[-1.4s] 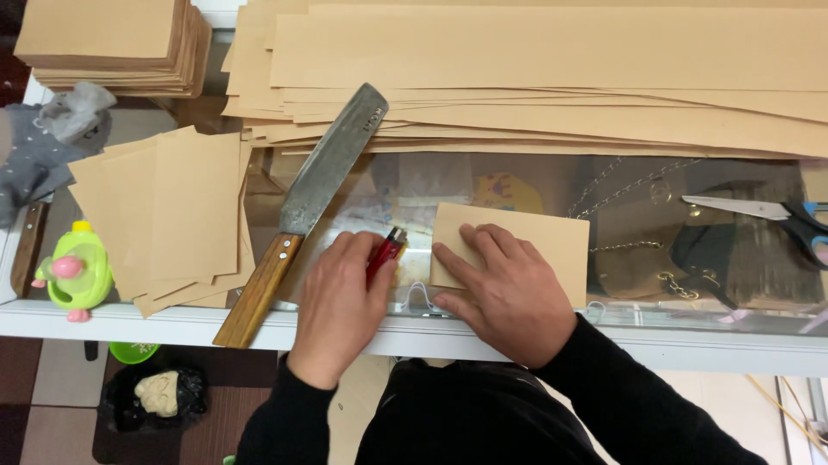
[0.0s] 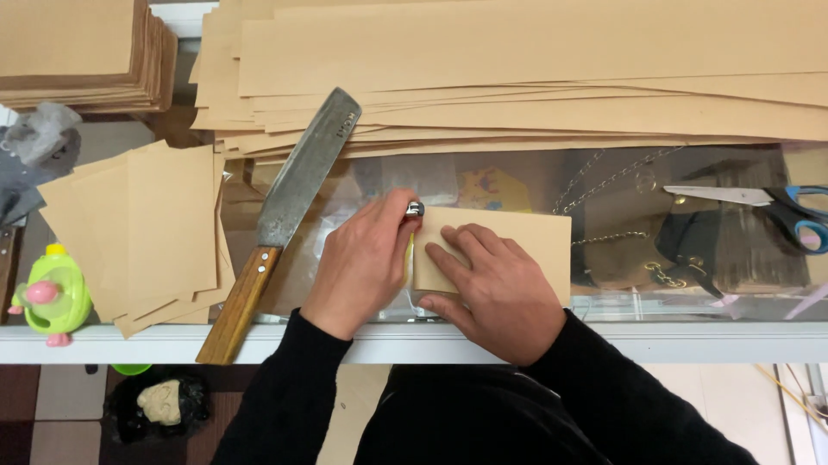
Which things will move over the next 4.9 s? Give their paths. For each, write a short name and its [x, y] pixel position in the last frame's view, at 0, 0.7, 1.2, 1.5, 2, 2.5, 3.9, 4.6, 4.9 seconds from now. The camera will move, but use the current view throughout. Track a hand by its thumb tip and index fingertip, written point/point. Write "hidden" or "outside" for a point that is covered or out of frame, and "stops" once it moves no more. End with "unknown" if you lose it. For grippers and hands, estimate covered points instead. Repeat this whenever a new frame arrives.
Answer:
red lighter: [411, 216] [402, 313] [352, 298] stops
folded brown paper sheet: [493, 256] [495, 264] [488, 256] [494, 253] [477, 253] [492, 254] [552, 213] [512, 236] [508, 246]
cleaver with wooden handle: [282, 217] [282, 217] [282, 217] [282, 217] [282, 217] [282, 217] [333, 255] [402, 231] [414, 231]
left hand: [412, 224]/[411, 210] [408, 308]/[409, 292] [357, 290]/[340, 250] [369, 276]/[356, 238] [401, 234]/[412, 243] [347, 231]/[355, 227] [320, 299]/[291, 258] [388, 265]/[365, 230] [405, 266]/[382, 226]
right hand: [420, 303]/[432, 245] [429, 304]/[438, 248] [503, 272]/[524, 195] [508, 267]/[533, 220] [515, 282]/[521, 278] [503, 283]/[519, 291] [564, 222]/[548, 231] [520, 257]/[522, 269] [518, 269]/[520, 278]

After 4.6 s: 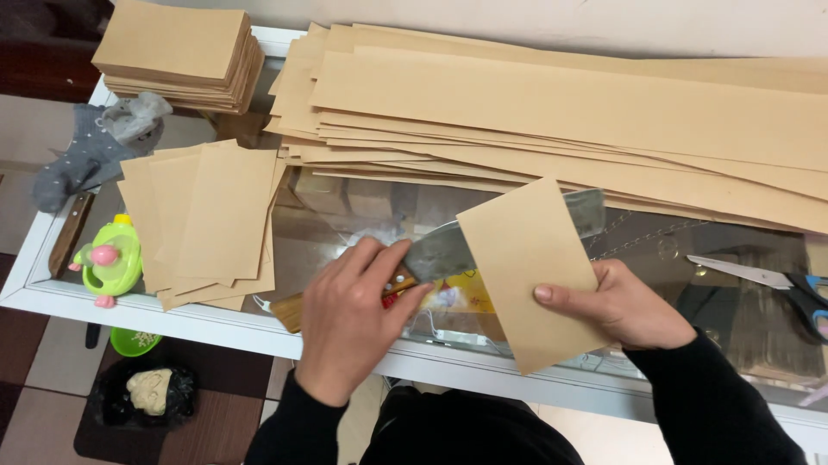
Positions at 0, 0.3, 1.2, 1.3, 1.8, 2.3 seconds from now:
folded brown paper sheet: [538, 275] [533, 285] [541, 294] [535, 296] [559, 300] [534, 308]
cleaver with wooden handle: [440, 254] [453, 255] [448, 278] [454, 276] [386, 283] [460, 271]
left hand: [422, 284]/[406, 248] [439, 287]/[424, 246] [428, 308]/[417, 263] [437, 305]/[425, 262] [358, 320]/[348, 272] [442, 300]/[433, 256]
right hand: [545, 296]/[544, 309] [541, 307]/[541, 317] [552, 315]/[551, 327] [546, 318]/[544, 327] [572, 321]/[572, 333] [547, 331]/[545, 336]

